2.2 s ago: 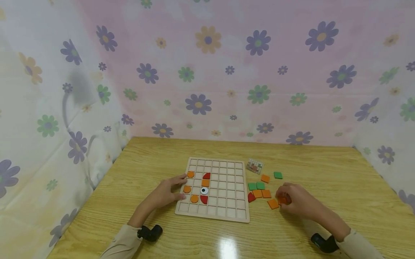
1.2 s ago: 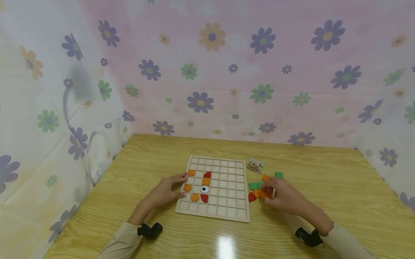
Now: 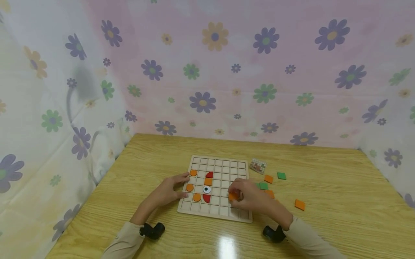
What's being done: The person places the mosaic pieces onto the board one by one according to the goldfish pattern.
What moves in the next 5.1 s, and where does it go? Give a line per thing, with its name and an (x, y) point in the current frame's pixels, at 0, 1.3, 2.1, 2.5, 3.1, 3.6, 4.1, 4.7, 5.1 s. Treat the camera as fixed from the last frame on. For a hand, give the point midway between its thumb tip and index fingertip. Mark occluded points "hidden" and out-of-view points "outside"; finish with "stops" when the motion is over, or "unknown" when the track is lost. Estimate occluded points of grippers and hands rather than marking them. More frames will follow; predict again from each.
orange square tile: (233, 196) (216, 200) stops
orange square tile: (276, 205) (276, 205) (276, 205) (276, 205) (276, 205) (277, 206) (276, 208) (272, 206) (263, 203)
right hand: (234, 199) (218, 204) (254, 200) (266, 200) (276, 202) (279, 207) (280, 210) (278, 208) (268, 206)

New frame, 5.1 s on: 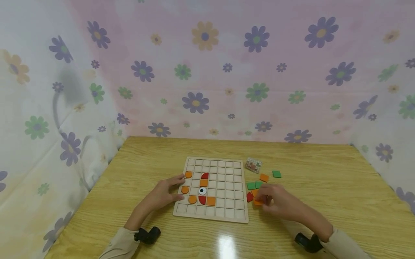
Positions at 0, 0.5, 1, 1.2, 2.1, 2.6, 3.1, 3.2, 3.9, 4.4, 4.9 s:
orange square tile: (258, 203) (243, 201) (232, 201) (228, 201) (220, 202) stops
right hand: (263, 205) (248, 202) (236, 202) (231, 202) (224, 206) (229, 203) (252, 197) (256, 196) (268, 198) (272, 197) (273, 197)

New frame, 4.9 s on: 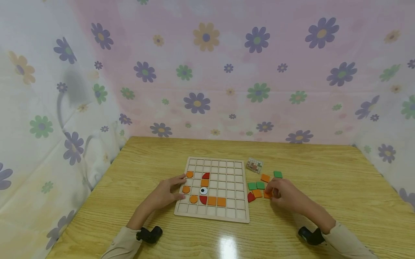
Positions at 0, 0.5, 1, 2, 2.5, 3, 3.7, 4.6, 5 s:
orange square tile: (267, 195) (264, 196) (256, 192) (220, 194) (213, 193) stops
right hand: (274, 197) (270, 198) (261, 195) (225, 197) (217, 195) (216, 194) (230, 195) (241, 191) (247, 189)

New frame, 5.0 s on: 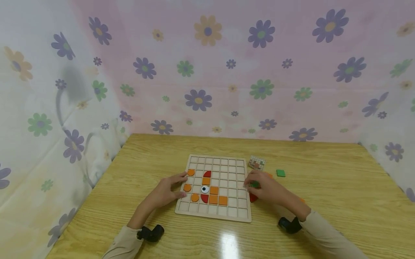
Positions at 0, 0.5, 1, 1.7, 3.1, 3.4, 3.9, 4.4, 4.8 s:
orange square tile: (258, 193) (258, 193) (259, 194) (260, 195) (224, 192) stops
right hand: (249, 189) (258, 190) (262, 197) (266, 198) (228, 194) stops

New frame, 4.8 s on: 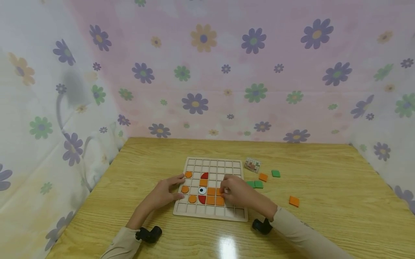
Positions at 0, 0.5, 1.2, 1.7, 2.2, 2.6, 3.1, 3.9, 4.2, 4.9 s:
orange square tile: (294, 201) (294, 201) (295, 201) (295, 201) (293, 201) (292, 201) (283, 198) (259, 191) (247, 189) (224, 186)
right hand: (224, 197) (242, 196) (283, 196) (296, 201) (297, 203) (296, 203) (288, 200) (264, 193) (252, 191) (228, 187)

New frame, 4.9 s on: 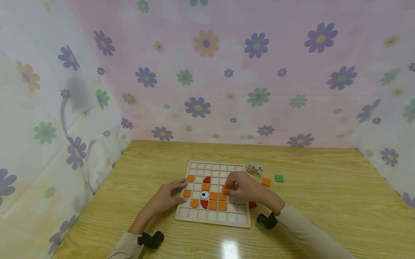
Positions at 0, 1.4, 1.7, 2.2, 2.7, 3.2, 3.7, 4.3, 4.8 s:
orange square tile: (226, 190) (214, 188) stops
orange square tile: (266, 182) (266, 182) (266, 182) (266, 182) (267, 182) (266, 183) (265, 183) (256, 184) (241, 187)
right hand: (231, 191) (224, 189) (238, 187) (256, 186) (268, 186) (270, 186) (270, 185) (260, 186) (243, 189)

